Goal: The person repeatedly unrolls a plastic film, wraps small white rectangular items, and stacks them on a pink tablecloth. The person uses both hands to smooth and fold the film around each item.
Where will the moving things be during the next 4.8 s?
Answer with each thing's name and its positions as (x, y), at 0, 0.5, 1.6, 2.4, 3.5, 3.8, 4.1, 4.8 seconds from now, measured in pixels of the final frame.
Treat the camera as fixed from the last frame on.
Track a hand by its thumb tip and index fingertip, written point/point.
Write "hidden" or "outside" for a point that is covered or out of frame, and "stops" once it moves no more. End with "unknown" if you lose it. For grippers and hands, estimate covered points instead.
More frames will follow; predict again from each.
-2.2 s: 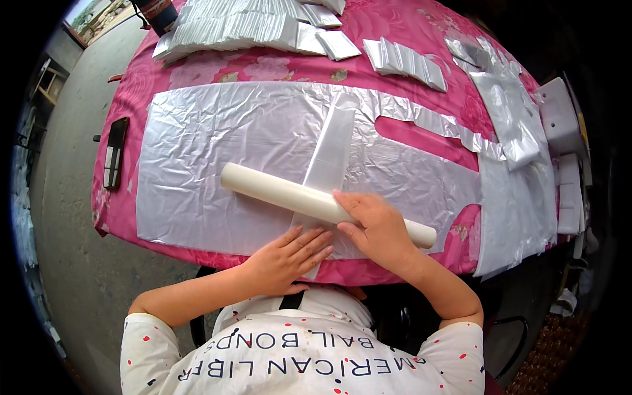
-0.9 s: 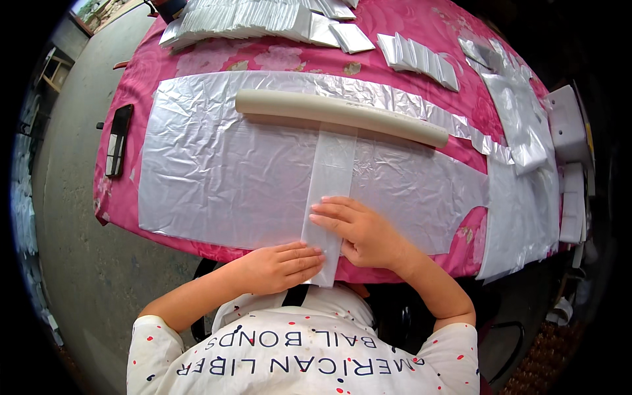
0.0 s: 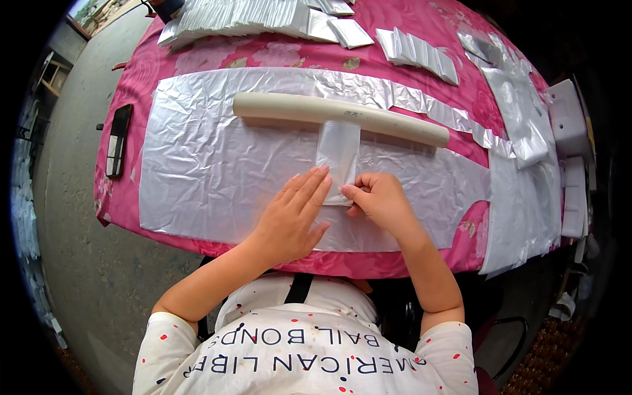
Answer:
folded white plastic bag: (337, 166) (336, 165) (329, 182) (333, 179) (432, 83) (451, 75) stops
left hand: (326, 222)/(326, 175) (324, 215)/(333, 176) (317, 190)/(301, 155) (355, 224)/(341, 159) (277, 250)/(266, 205) (292, 253)/(286, 208) (291, 248)/(291, 207) (356, 115)/(351, 76)
right hand: (344, 188)/(347, 195) (347, 203)/(338, 175) (346, 187)/(349, 201) (349, 197)/(361, 198) (447, 101)/(449, 95) (462, 80)/(462, 80) (452, 99)/(453, 86) (464, 88)/(467, 81)

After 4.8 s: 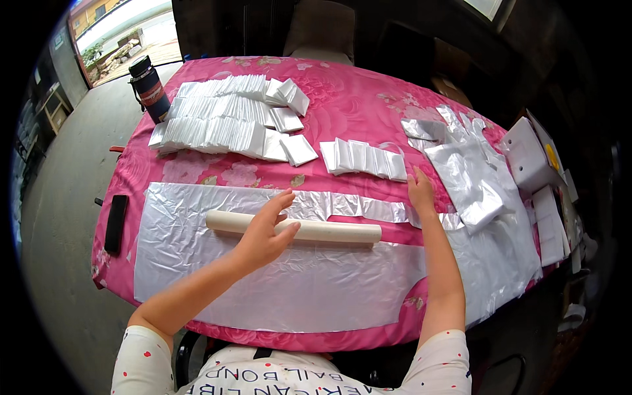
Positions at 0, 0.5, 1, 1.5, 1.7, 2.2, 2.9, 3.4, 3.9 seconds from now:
bunch of folded white plastic bags: (363, 159) (357, 160) (342, 153) (332, 215) (306, 271) (302, 270) (339, 149) (325, 135) (304, 127)
left hand: (297, 229)/(294, 196) (339, 146)/(331, 155) (356, 149)/(329, 152) (341, 238)/(323, 186) (318, 302)/(298, 238) (308, 288)/(299, 250) (298, 146)/(303, 138) (295, 138)/(297, 137) (279, 138)/(284, 138)
right hand: (410, 176)/(415, 167) (381, 165)/(386, 153) (350, 164)/(349, 152) (325, 237)/(347, 186) (298, 295)/(324, 237) (303, 290)/(311, 250) (346, 155)/(340, 156) (329, 135)/(326, 141) (306, 127)/(307, 134)

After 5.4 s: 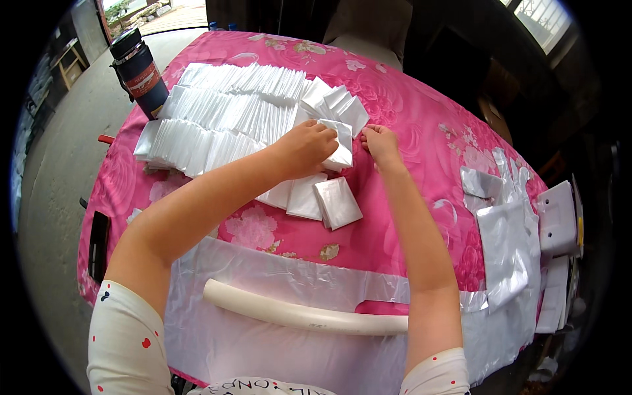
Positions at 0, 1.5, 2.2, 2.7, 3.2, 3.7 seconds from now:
bunch of folded white plastic bags: (337, 144) (318, 138) (303, 134) (312, 137) (319, 146) (319, 146)
left hand: (318, 168)/(333, 147) (303, 151)/(304, 121) (293, 128)/(286, 103) (286, 133)/(285, 105) (298, 179)/(315, 156) (280, 238)/(297, 215)
right hand: (362, 128)/(362, 127) (317, 150)/(350, 128) (307, 142)/(325, 127) (319, 136)/(340, 128) (347, 193)/(362, 182) (364, 203)/(372, 183)

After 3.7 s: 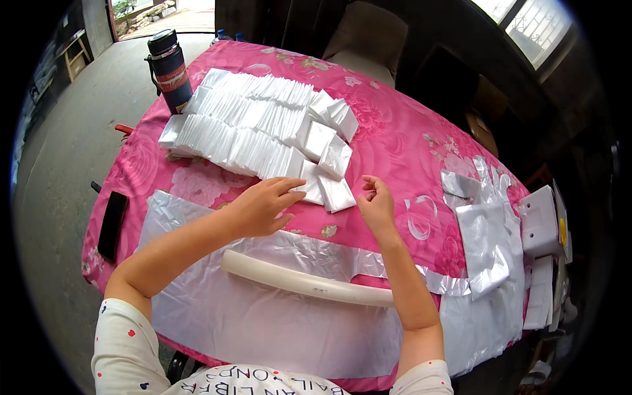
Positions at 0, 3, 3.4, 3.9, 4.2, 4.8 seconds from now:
folded white plastic bag: hidden (359, 150) (351, 149) (367, 123) (348, 114) (347, 119)
left hand: (289, 217)/(305, 197) outside unknown
right hand: (357, 195)/(363, 180) (339, 170)/(365, 149) (342, 166)/(358, 150) (374, 135)/(372, 135) (358, 118)/(358, 114) (368, 151)/(368, 137)

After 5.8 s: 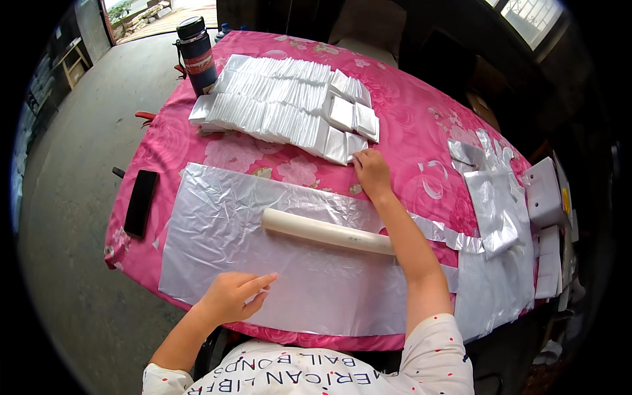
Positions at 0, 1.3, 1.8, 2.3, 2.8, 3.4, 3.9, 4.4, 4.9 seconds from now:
white plastic pipe roller: (336, 235) (336, 235) (336, 235) (336, 235) (336, 235) (335, 226) (347, 246) (349, 288) (355, 293)
small packet of folded white plastic bags: (357, 148) hidden (327, 141) (325, 142) (329, 143) (336, 145) hidden hidden hidden
large translucent plastic bag with handles: (308, 257) (308, 257) (308, 257) (308, 257) (308, 257) (308, 257) (308, 257) (308, 257) (331, 272)
left hand: (263, 294)/(276, 278) (323, 155)/(327, 151) (308, 156)/(324, 121) (315, 155)/(332, 128) (309, 160)/(329, 129) (273, 232)/(278, 198) (322, 304)/(332, 272) (355, 309)/(364, 282) (360, 314)/(372, 287)
right hand: (355, 162)/(355, 155) (317, 162)/(326, 140) (312, 165)/(333, 133) (321, 164)/(329, 133) (319, 166)/(342, 134) (386, 231)/(388, 206) (369, 294)/(377, 269) (439, 286)/(450, 269) (464, 292)/(467, 291)

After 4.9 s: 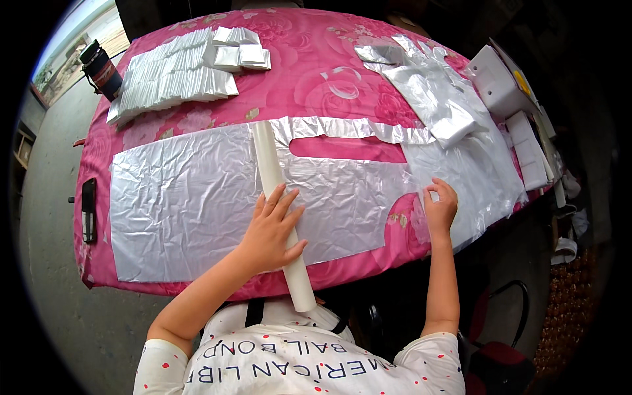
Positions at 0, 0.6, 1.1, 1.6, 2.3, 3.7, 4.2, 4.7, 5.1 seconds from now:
white plastic pipe roller: (280, 217) (272, 219) (280, 218) (288, 219) (284, 217) (291, 219) (255, 219) (157, 232) (137, 228)
large translucent plastic bag with handles: (249, 202) (252, 213) (226, 211) (217, 210) (222, 203) (203, 205) (201, 210) (144, 224) (134, 221)
left hand: (301, 242)/(302, 208) (185, 223)/(188, 225) (128, 235)/(125, 224) (270, 227)/(268, 194) (271, 224)/(266, 193) (281, 225)/(272, 190) (190, 228)/(162, 190) (135, 301)/(117, 274) (159, 301)/(131, 280)
right hand: (429, 190)/(432, 188) (289, 279)/(301, 266) (294, 293)/(303, 286) (294, 293)/(307, 291) (305, 119)/(298, 120) (271, 226)/(263, 196) (238, 268)/(220, 232) (153, 248)/(142, 220) (122, 237)/(112, 198)

